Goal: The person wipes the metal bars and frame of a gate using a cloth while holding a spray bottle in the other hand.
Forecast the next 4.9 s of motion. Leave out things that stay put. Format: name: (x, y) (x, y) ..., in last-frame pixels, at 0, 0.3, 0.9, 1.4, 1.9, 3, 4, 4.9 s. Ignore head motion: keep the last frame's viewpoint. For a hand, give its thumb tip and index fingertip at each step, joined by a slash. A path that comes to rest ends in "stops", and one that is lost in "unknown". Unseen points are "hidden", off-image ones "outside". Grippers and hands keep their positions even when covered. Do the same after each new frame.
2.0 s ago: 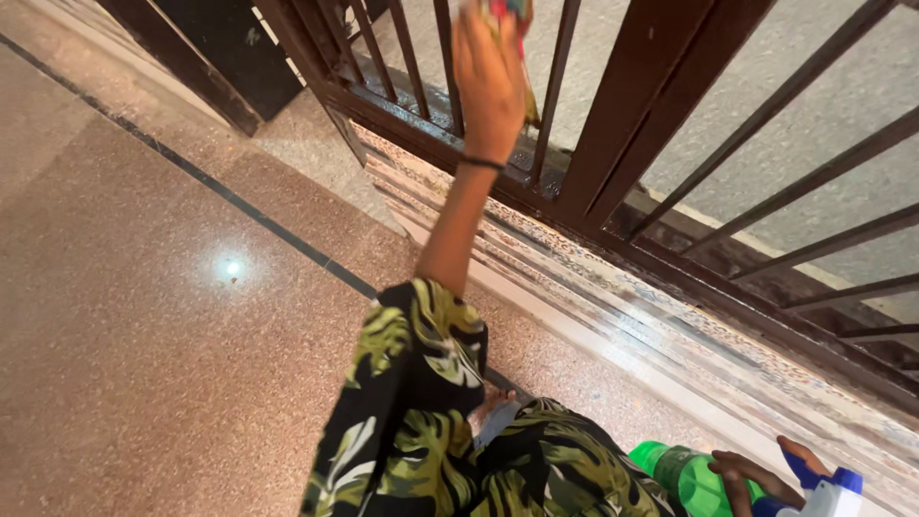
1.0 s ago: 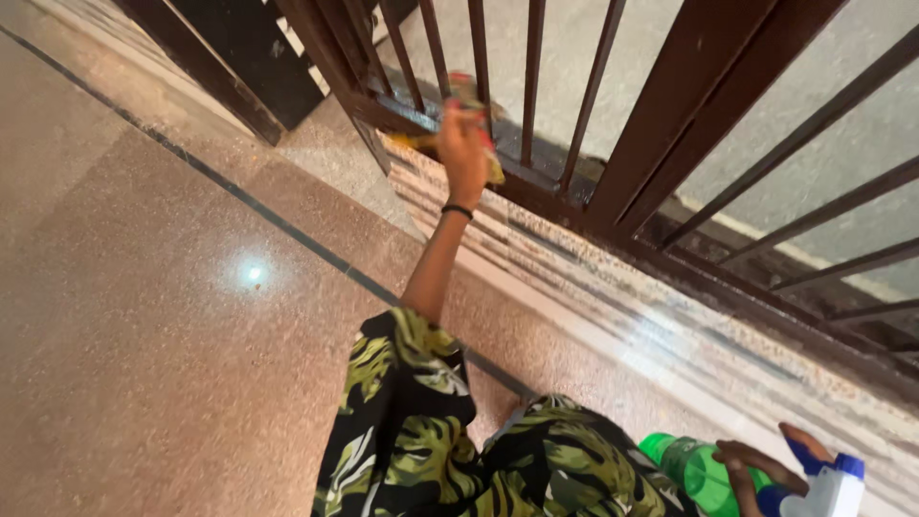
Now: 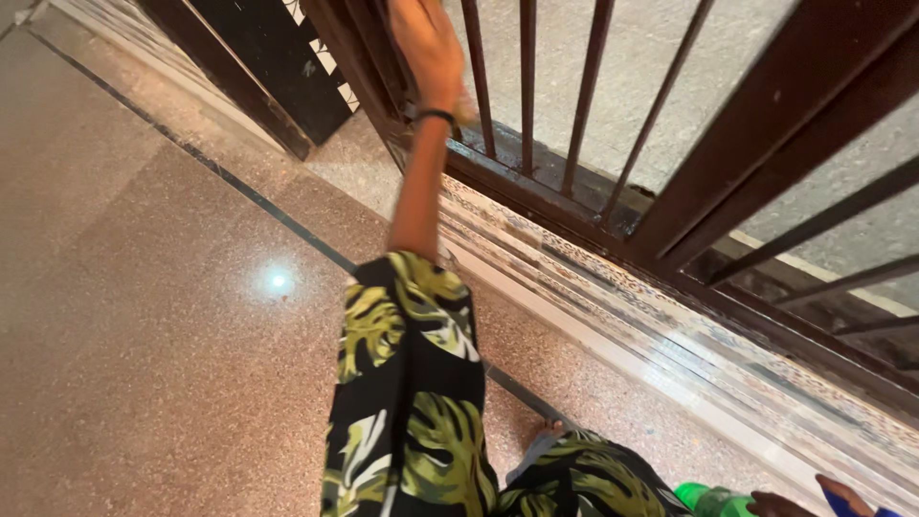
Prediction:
multicolored cloth: (462, 101) (444, 80) (391, 28) (397, 140) hidden (404, 128) (388, 273) (428, 224)
green spray bottle with white and blue nozzle: (732, 506) (747, 498) (740, 498) (741, 451) (708, 418) (575, 360) (467, 228) (410, 243)
left hand: (421, 3)/outside (452, 75)/(439, 61) (404, 34)/(389, 21) (373, 97)/(353, 91) outside (395, 136)/(401, 130) (381, 260)/(385, 252) (418, 234)/(433, 222)
right hand: (752, 478)/(747, 474) (744, 479)/(740, 470) (760, 474)/(775, 460) (741, 425)/(785, 398) (694, 402)/(728, 372) (565, 343)/(597, 298) (450, 210)/(457, 169) (387, 285)/(385, 191)

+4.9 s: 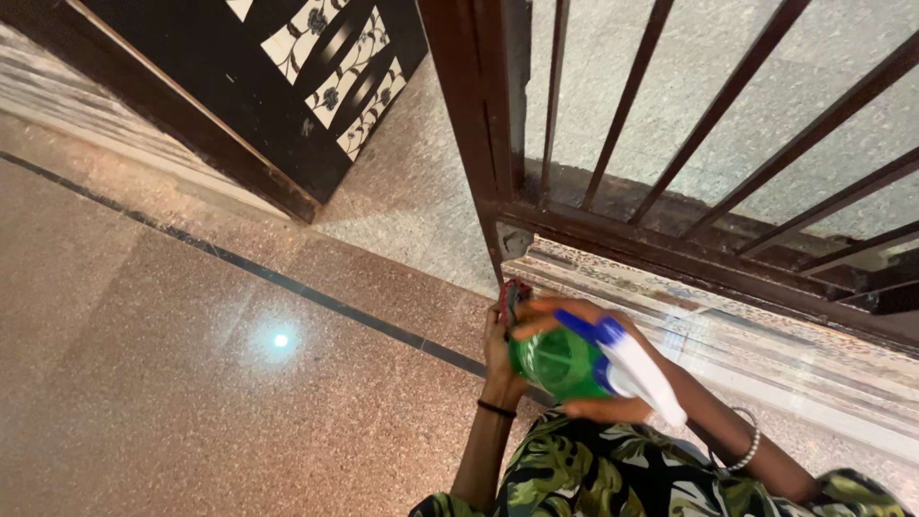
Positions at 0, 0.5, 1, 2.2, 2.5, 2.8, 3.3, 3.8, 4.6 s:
multicolored cloth: (513, 299) (477, 142) (488, 196) (483, 161) (481, 130) (588, 169) (559, 193) (645, 194) outside
green spray bottle with white and blue nozzle: (577, 366) (803, 422) outside outside outside (826, 425) (768, 421) (742, 375) (850, 372)
left hand: (505, 312)/(516, 296) (470, 170)/(466, 151) (489, 206)/(487, 195) (504, 164)/(480, 147) (479, 118)/(445, 94) (554, 122)/(526, 105) (552, 185)/(538, 157) (635, 189)/(613, 151) (902, 250)/(899, 196)
right hand: (557, 415)/(536, 312) (767, 434)/(737, 368) outside/(829, 413) outside/(916, 444) outside/(902, 511) (821, 458)/(785, 384) (756, 412)/(769, 336) (739, 341)/(761, 307) (842, 355)/(896, 292)

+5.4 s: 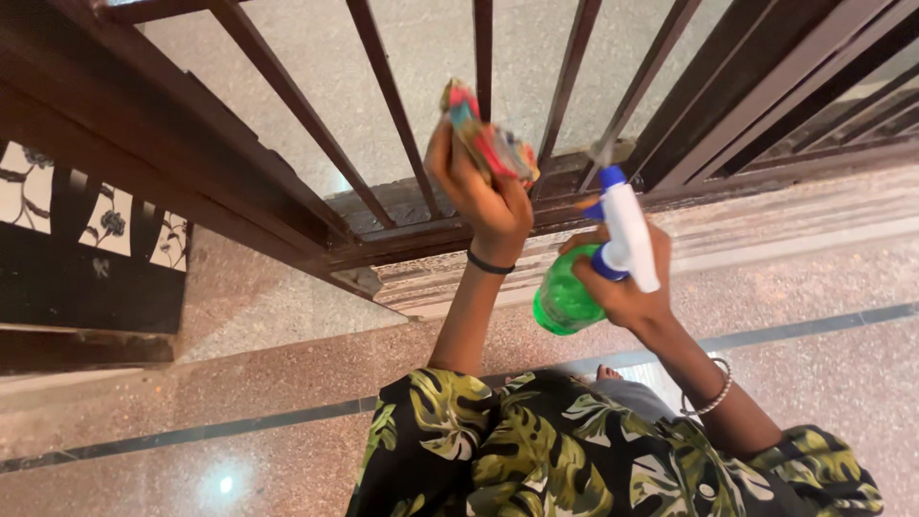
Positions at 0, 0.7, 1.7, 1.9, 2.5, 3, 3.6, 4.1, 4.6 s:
multicolored cloth: (487, 141) (515, 102) (574, 162) outside (582, 32) (635, 108) (599, 206) (693, 7) (642, 177)
green spray bottle with white and blue nozzle: (583, 283) (599, 285) (620, 291) (662, 325) (733, 382) (702, 377) (728, 364) (725, 368) (749, 394)
left hand: (503, 148)/(469, 114) (517, 119)/(483, 77) (565, 181)/(541, 139) (659, 47)/outside (570, 84)/(597, 51) (650, 120)/(650, 94) (579, 202)/(582, 171) outside (657, 187)/(641, 163)
right hand: (578, 270)/(581, 215) (588, 270)/(595, 219) (598, 279)/(617, 233) (658, 312)/(670, 252) (716, 375)/(731, 315) (687, 371)/(699, 312) (724, 353)/(723, 309) (717, 359)/(698, 308) (748, 383)/(738, 337)

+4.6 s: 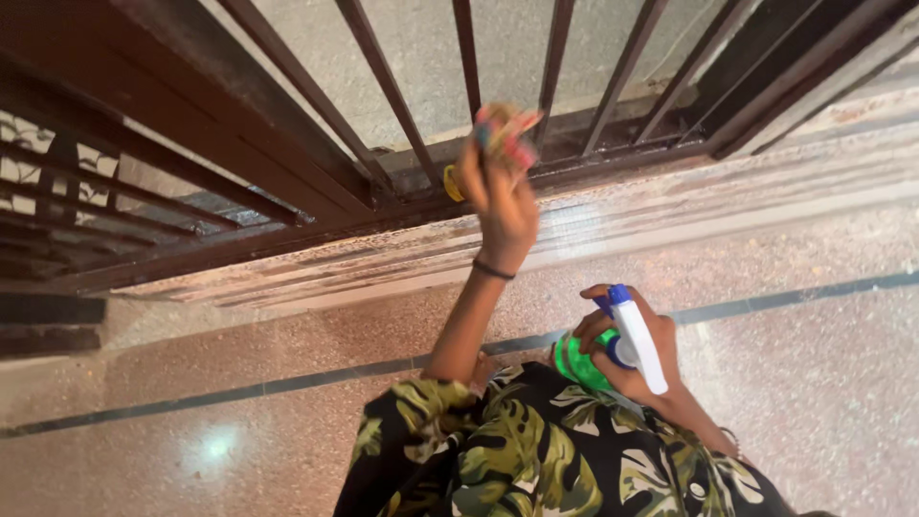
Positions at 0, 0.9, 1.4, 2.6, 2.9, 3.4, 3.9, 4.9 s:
multicolored cloth: (504, 139) (689, 2) (589, 142) (753, 82) (656, 84) outside (508, 119) (513, 104)
green spray bottle with white and blue nozzle: (597, 355) (624, 351) (626, 354) (645, 360) (631, 350) (635, 355) (620, 353) (603, 349)
left hand: (522, 150)/(499, 124) (679, 32)/outside (593, 151)/(583, 123) outside (642, 102)/(642, 58) outside outside (538, 114)/(508, 88)
right hand: (598, 344)/(590, 300) (629, 341)/(637, 289) (632, 338)/(633, 308) (658, 342)/(664, 298) (642, 334)/(640, 301) (645, 339)/(637, 313) (630, 336)/(625, 293) (604, 332)/(600, 273)

